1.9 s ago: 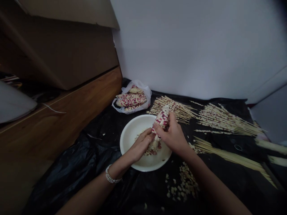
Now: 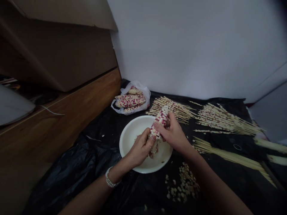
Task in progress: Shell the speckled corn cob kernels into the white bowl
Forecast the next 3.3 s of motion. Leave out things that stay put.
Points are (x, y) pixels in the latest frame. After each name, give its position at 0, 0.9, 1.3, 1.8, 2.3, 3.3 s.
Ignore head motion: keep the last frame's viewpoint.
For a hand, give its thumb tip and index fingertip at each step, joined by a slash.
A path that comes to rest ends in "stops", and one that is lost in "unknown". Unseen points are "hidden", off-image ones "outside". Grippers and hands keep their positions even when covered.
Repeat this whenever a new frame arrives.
left hand: (156, 135)/(157, 137) (154, 136)/(156, 136) (148, 134)/(153, 138) (151, 136)/(157, 135) (155, 136)/(157, 136) (153, 140)/(159, 133)

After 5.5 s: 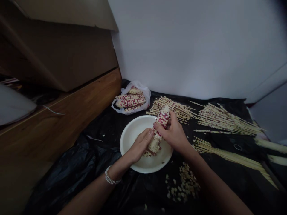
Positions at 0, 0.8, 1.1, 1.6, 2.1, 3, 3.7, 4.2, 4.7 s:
left hand: (154, 132)/(157, 136) (155, 133)/(157, 137) (156, 136)/(157, 136) (151, 138)/(155, 139) (156, 135)/(157, 137) (156, 135)/(159, 135) (152, 137)/(156, 138) (152, 139)/(158, 133) unknown

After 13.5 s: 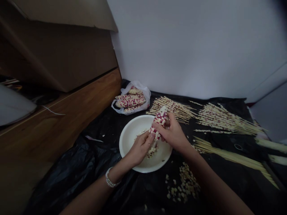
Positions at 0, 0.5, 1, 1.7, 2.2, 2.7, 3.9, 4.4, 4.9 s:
left hand: (155, 133)/(160, 137) (155, 136)/(156, 144) (153, 136)/(155, 143) (151, 134)/(158, 137) (155, 133)/(160, 139) (153, 139)/(160, 135) (153, 133)/(158, 136) unknown

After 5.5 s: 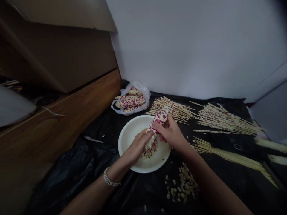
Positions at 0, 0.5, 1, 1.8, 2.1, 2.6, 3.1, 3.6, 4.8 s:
left hand: (154, 131)/(158, 134) (150, 130)/(153, 130) (150, 137)/(152, 135) (151, 132)/(151, 134) (151, 134)/(152, 133) (154, 132)/(154, 133) (149, 139)/(151, 135) (153, 131)/(155, 130) (146, 138)/(154, 133)
right hand: (152, 124)/(160, 121) (154, 121)/(160, 121) (151, 125)/(158, 124) (153, 124)/(159, 122) (151, 125)/(159, 123) (154, 123)/(160, 121) (149, 131)/(154, 125) unknown

